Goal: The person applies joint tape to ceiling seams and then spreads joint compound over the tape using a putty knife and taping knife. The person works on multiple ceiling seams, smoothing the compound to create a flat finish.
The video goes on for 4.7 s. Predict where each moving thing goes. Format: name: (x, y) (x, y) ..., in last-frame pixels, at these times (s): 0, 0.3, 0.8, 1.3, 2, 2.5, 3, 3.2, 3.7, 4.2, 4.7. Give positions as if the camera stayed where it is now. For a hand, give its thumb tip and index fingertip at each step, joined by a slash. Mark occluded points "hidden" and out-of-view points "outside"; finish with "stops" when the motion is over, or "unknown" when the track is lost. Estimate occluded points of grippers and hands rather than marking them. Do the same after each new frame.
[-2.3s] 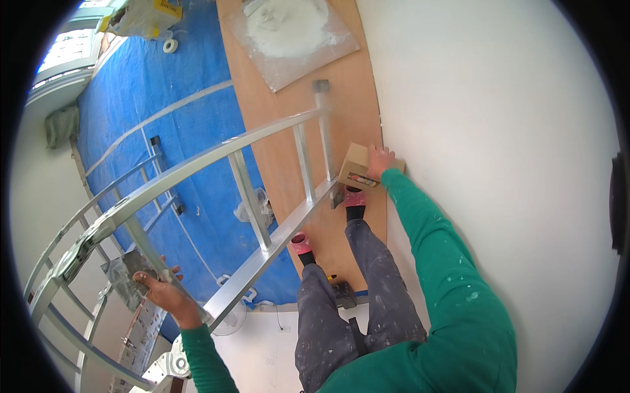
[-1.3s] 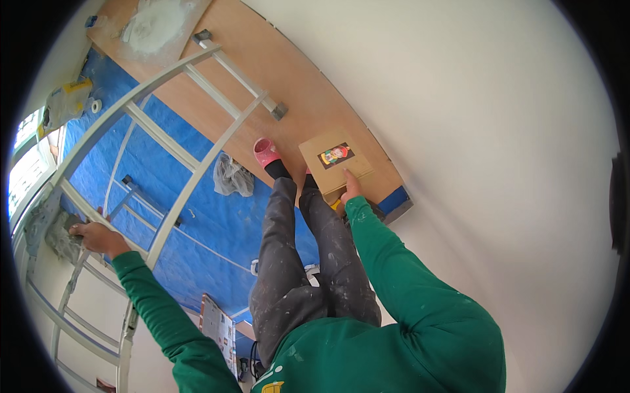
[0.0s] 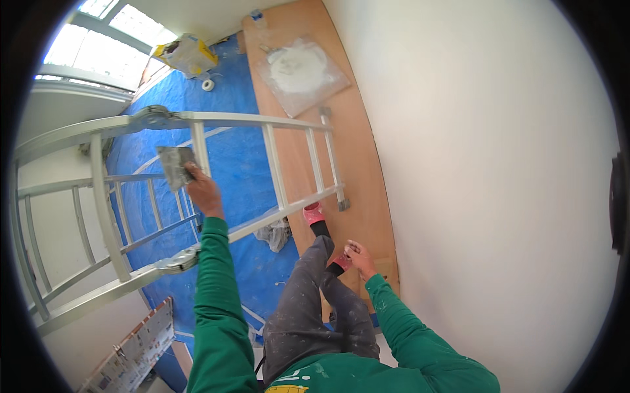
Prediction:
flat dark rectangular scraper: (176, 166) (198, 170) (221, 164) (325, 73) (290, 62) (271, 62) (260, 46) (262, 40) (252, 33) (239, 78) (291, 41)
wide putty knife with wooden handle: hidden hidden hidden hidden (271, 53) (270, 54) (262, 36) (262, 27) (250, 13) (225, 38) (201, 83)
left hand: (190, 163)/(195, 165) (206, 169)/(218, 170) (229, 173)/(236, 165) (212, 188)/(211, 190) (199, 215)/(204, 222) (191, 206)/(197, 214) (200, 212)/(205, 218) (208, 214)/(213, 219) (210, 137)/(215, 137) (227, 54)/(250, 57) (217, 102)/(215, 104)
right hand: (345, 249)/(346, 243) (280, 194)/(279, 186) (235, 154)/(232, 159) (329, 70)/(329, 71) (291, 57)/(296, 56) (271, 58)/(276, 58) (270, 42)/(268, 38) (273, 35)/(271, 31) (267, 28)/(265, 21) (271, 58)/(254, 56) (299, 31)/(297, 35)

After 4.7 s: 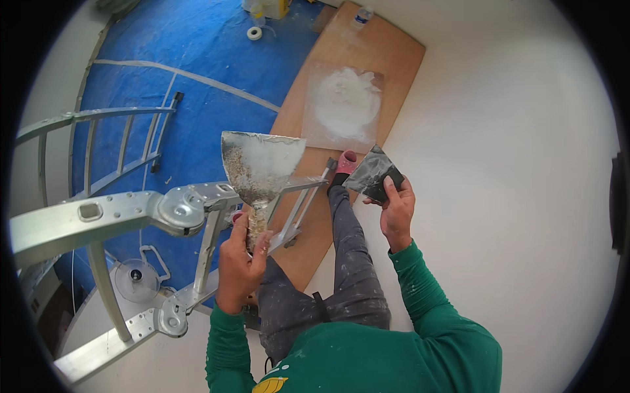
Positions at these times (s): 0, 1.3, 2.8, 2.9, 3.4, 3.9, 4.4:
flat dark rectangular scraper: (374, 175) (345, 102) (448, 232) (442, 247) outside outside hidden
wide putty knife with wooden handle: (259, 182) (194, 174) (324, 387) outside outside outside outside
left hand: (267, 234)/(259, 217) (226, 192)/(206, 197) (229, 375)/(260, 355) (222, 392)/(248, 373) outside outside outside
right hand: (389, 178)/(384, 172) (346, 105)/(344, 103) (459, 253)/(460, 265) (461, 258)/(466, 263) outside outside unknown

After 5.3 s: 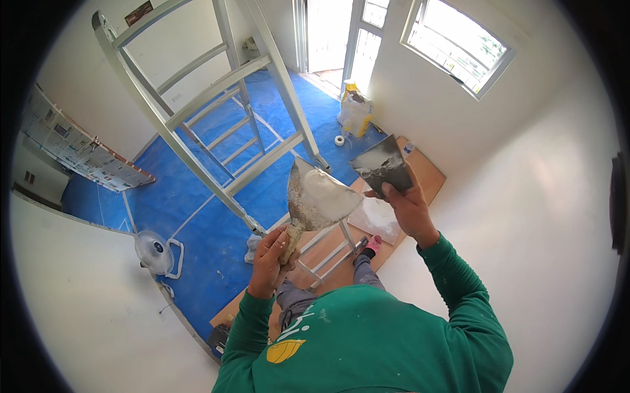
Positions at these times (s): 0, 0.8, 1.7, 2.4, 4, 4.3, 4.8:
flat dark rectangular scraper: (383, 166) (371, 191) (361, 185) (381, 203) (446, 282) (477, 247) (515, 213)
wide putty knife with wooden handle: (312, 204) (297, 190) (309, 190) outside hidden outside (160, 1)
left hand: (284, 234)/(296, 224) (289, 231)/(284, 209) (275, 221)/(287, 211) outside/(172, 5) unknown
right hand: (387, 185)/(382, 160) (386, 191)/(371, 185) (375, 192)/(349, 181) (380, 218)/(385, 196) (453, 290)/(448, 283) (484, 254)/(479, 247) (522, 218)/(516, 212)

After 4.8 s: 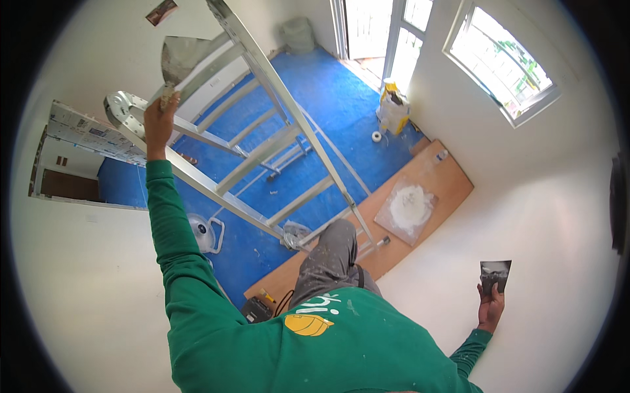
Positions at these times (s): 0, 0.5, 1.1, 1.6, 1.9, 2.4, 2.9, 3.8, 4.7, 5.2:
flat dark rectangular scraper: (494, 276) (497, 272) (521, 310) (518, 280) (503, 249) (478, 217) (530, 154) (469, 102) outside hidden
wide putty knife with wooden handle: (181, 67) (178, 70) (184, 76) (199, 71) (206, 69) (201, 74) (196, 65) (185, 43) (294, 19) hidden
left hand: (176, 95)/(174, 98) (175, 96)/(173, 99) (183, 102)/(183, 108) (197, 101)/(193, 108) (199, 99)/(198, 107) (195, 103)/(192, 105) (215, 93)/(210, 97) (190, 74)/(188, 69) (278, 68)/(289, 53) (190, 56)/(192, 56)
right hand: (497, 284)/(497, 275) (500, 280)/(500, 273) (523, 318)/(526, 310) (516, 293)/(516, 286) (494, 266)/(492, 264) (483, 233)/(483, 213) (536, 169)/(531, 152) (490, 118)/(474, 106) unknown

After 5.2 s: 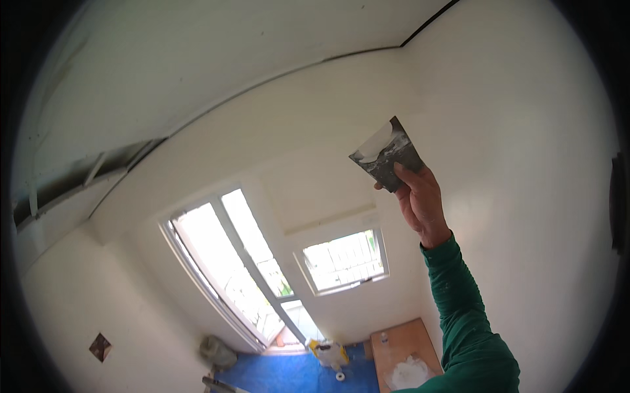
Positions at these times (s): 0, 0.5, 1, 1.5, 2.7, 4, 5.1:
flat dark rectangular scraper: (387, 154) hidden hidden hidden outside (264, 270) (307, 329)
wide putty knife with wooden handle: hidden hidden hidden hidden hidden (225, 383) (282, 377)
left hand: outside (197, 367)/(195, 366) (193, 356)/(191, 356) (189, 348)/(187, 348) (185, 341)/(182, 341) outside outside

